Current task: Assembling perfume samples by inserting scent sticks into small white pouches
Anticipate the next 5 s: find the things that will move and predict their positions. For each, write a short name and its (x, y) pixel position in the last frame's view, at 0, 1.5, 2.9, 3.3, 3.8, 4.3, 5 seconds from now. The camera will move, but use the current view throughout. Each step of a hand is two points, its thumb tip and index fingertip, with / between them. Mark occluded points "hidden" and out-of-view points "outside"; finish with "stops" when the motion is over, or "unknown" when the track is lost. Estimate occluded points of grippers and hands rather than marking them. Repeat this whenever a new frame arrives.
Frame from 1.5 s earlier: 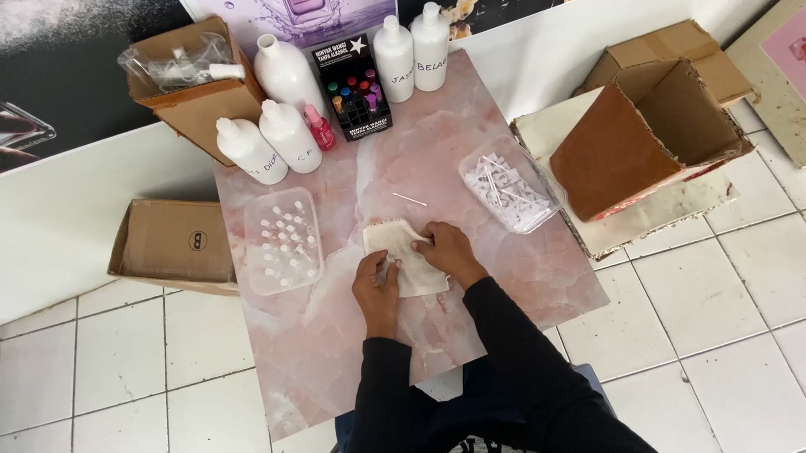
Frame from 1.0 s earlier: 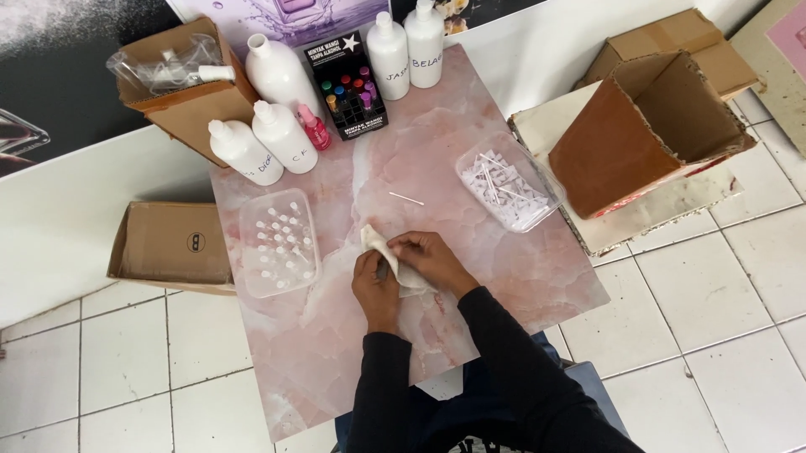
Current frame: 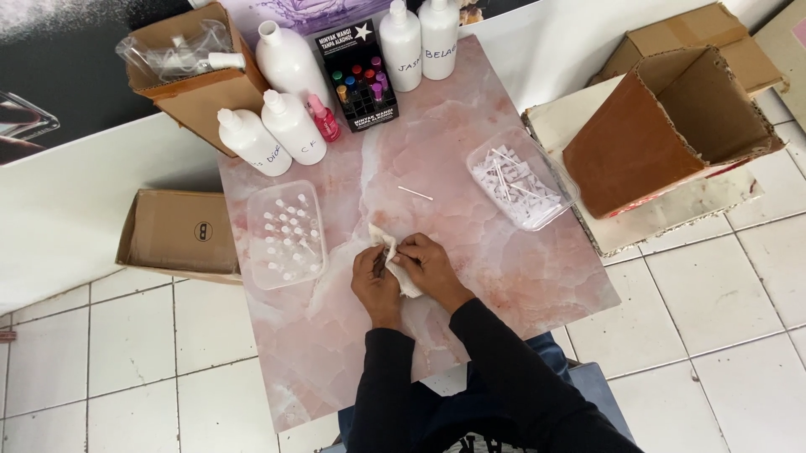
right hand: (397, 252)/(390, 253) (402, 242)/(396, 244) (397, 248)/(389, 240) (396, 254)/(390, 239) (399, 243)/(388, 233) (384, 275)/(387, 232) (397, 245)/(390, 238)

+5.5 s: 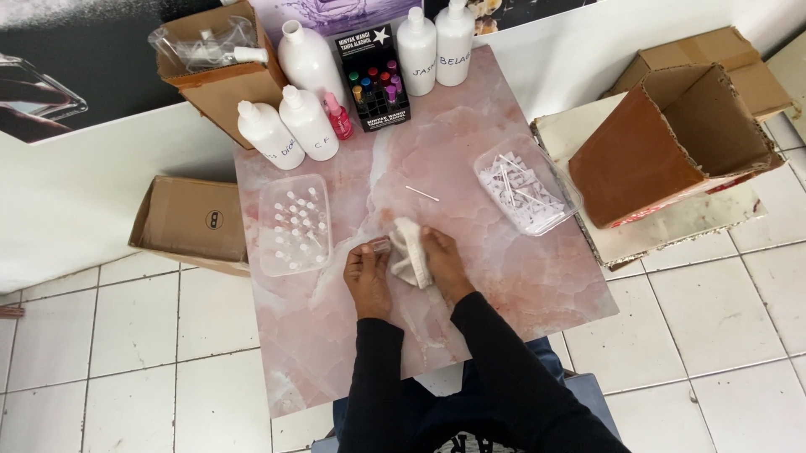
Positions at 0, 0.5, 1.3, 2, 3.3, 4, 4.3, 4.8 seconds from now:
small white cloth pouch: (411, 252) (422, 237) (412, 248) (403, 253) (421, 235) (401, 248) (397, 252) (398, 254)
small clear glass vial: (378, 247) (383, 256) (398, 256) hidden (391, 252) (384, 265) stops
left hand: (365, 240)/(372, 248) (366, 242)/(372, 235) (410, 253)/(403, 241) (400, 251)/(397, 240) (387, 249)/(384, 245) (387, 257)/(385, 246) stops
right hand: (425, 227)/(411, 232) (450, 221)/(432, 220) (407, 233)/(403, 255) (403, 247)/(403, 233) (443, 215)/(432, 218) (410, 246)/(416, 223) (404, 244)/(401, 245) (402, 242)/(401, 245)

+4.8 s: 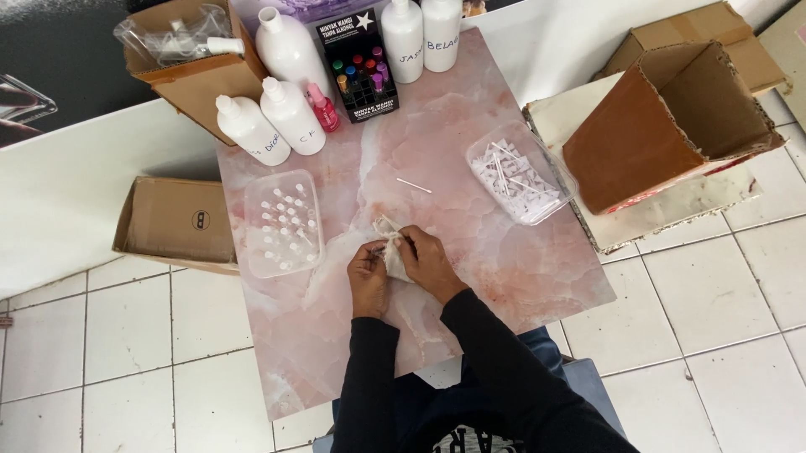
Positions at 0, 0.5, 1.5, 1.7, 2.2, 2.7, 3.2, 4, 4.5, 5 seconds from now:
small white cloth pouch: (393, 249) (395, 245) (389, 239) (395, 254) (396, 253) (395, 254) (392, 258) (394, 247) (407, 242) (430, 239)
left hand: (385, 249)/(384, 245) (401, 252)/(389, 244) (386, 254)/(383, 241) (384, 246)/(387, 241) (383, 243)/(390, 239) (384, 246)/(387, 245) (384, 241)/(391, 249) (381, 241)/(386, 243) stops
right hand: (397, 237)/(396, 240) (399, 241)/(398, 237) (394, 254)/(382, 238) (398, 249)/(395, 239) (391, 253)/(392, 238) (394, 252)/(392, 240) (390, 251)/(388, 241) (403, 245)/(400, 231) (425, 229)/(415, 224) (447, 221)/(437, 224)

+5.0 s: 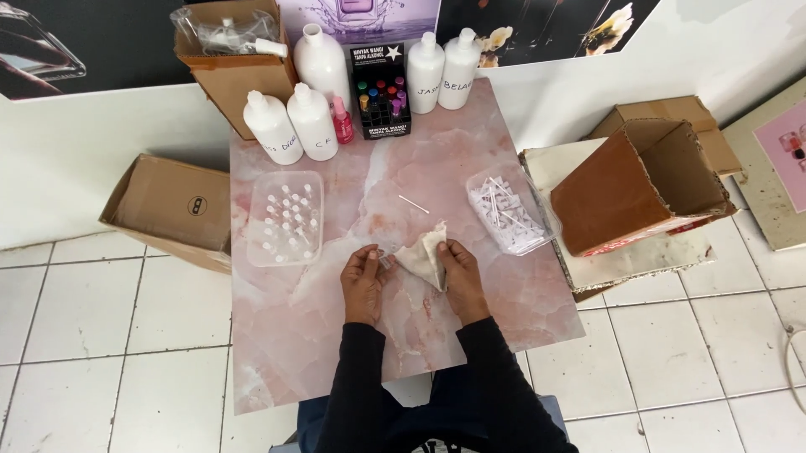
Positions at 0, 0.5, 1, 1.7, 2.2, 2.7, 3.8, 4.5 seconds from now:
small white cloth pouch: (424, 255) (394, 259) (395, 252) (380, 273) (373, 268) (389, 270) (393, 280) (379, 277)
left hand: (374, 251)/(377, 244) (402, 263)/(398, 253) (389, 259)/(386, 251) (387, 261)/(380, 252) (385, 264)/(378, 255) (396, 259)/(395, 255) (396, 261)/(393, 253) (378, 260)/(379, 255)
right hand: (443, 241)/(434, 242) (394, 250)/(393, 251) (391, 262)/(392, 250) (403, 236)/(412, 216) (395, 267)/(383, 257) (395, 254)/(395, 256) (398, 259)/(403, 259) (388, 253)/(400, 245)

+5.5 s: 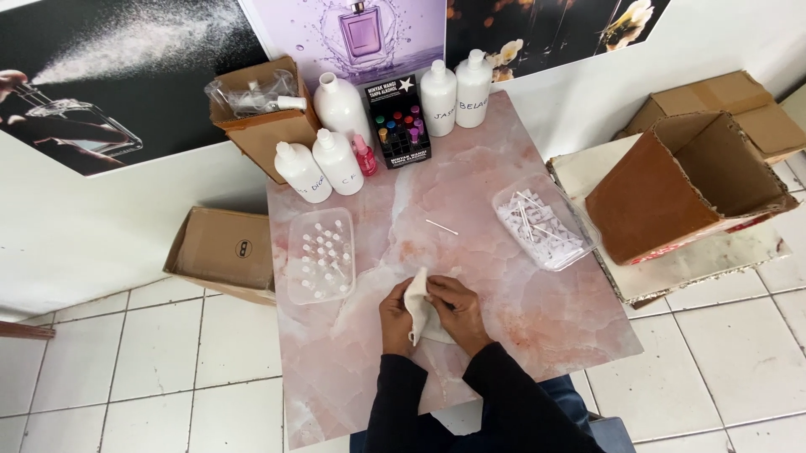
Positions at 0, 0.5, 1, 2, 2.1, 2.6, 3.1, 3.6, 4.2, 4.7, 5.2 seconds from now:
small white cloth pouch: (421, 308) (422, 311) (421, 314) (425, 314) (426, 315) (439, 313) (415, 309) (427, 318) (431, 312) stops
white cotton swab stick: (442, 226) (442, 226) (442, 226) (442, 226) (442, 226) (442, 226) (442, 226) (442, 226) (439, 229) (440, 280) (438, 280)
small clear glass vial: hidden hidden hidden hidden hidden hidden hidden hidden (415, 310) (402, 288) (401, 290)
left hand: (426, 293)/(419, 277) (422, 291)/(424, 288) (417, 288)/(423, 291) (420, 288)/(419, 283) (425, 292)/(423, 281) (446, 302)/(440, 290) (410, 293)/(416, 281) (391, 297)/(401, 284) (425, 297)/(424, 284) (411, 286)/(407, 272) (411, 288)/(410, 277)
right hand: (426, 294)/(423, 281) (426, 293)/(422, 281) (429, 292)/(423, 281) (431, 297)/(431, 288) (430, 297)/(428, 290) (440, 287)/(435, 294) (414, 312)/(442, 271) (438, 304)/(444, 304) (451, 238)/(451, 229) (456, 273)/(453, 276) (453, 274)/(451, 276)

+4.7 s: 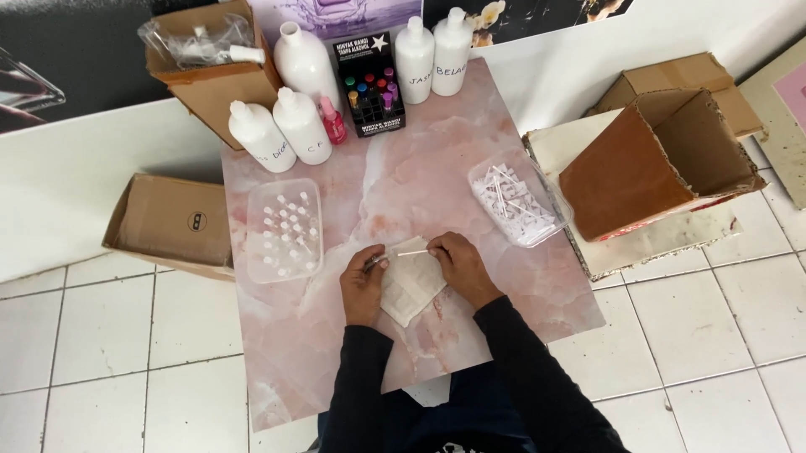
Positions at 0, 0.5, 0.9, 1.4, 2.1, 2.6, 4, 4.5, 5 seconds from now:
white cotton swab stick: (414, 253) (412, 253) (401, 258) (393, 263) (414, 241) (405, 246) (382, 259) (380, 265) (392, 262)
right hand: (431, 246)/(428, 249) (428, 247)/(426, 249) (417, 250)/(413, 253) (402, 262)/(398, 266) (405, 247)/(412, 236) (404, 248)/(407, 235) (401, 259)/(394, 252) (392, 266)/(386, 271) (400, 271)/(395, 270)

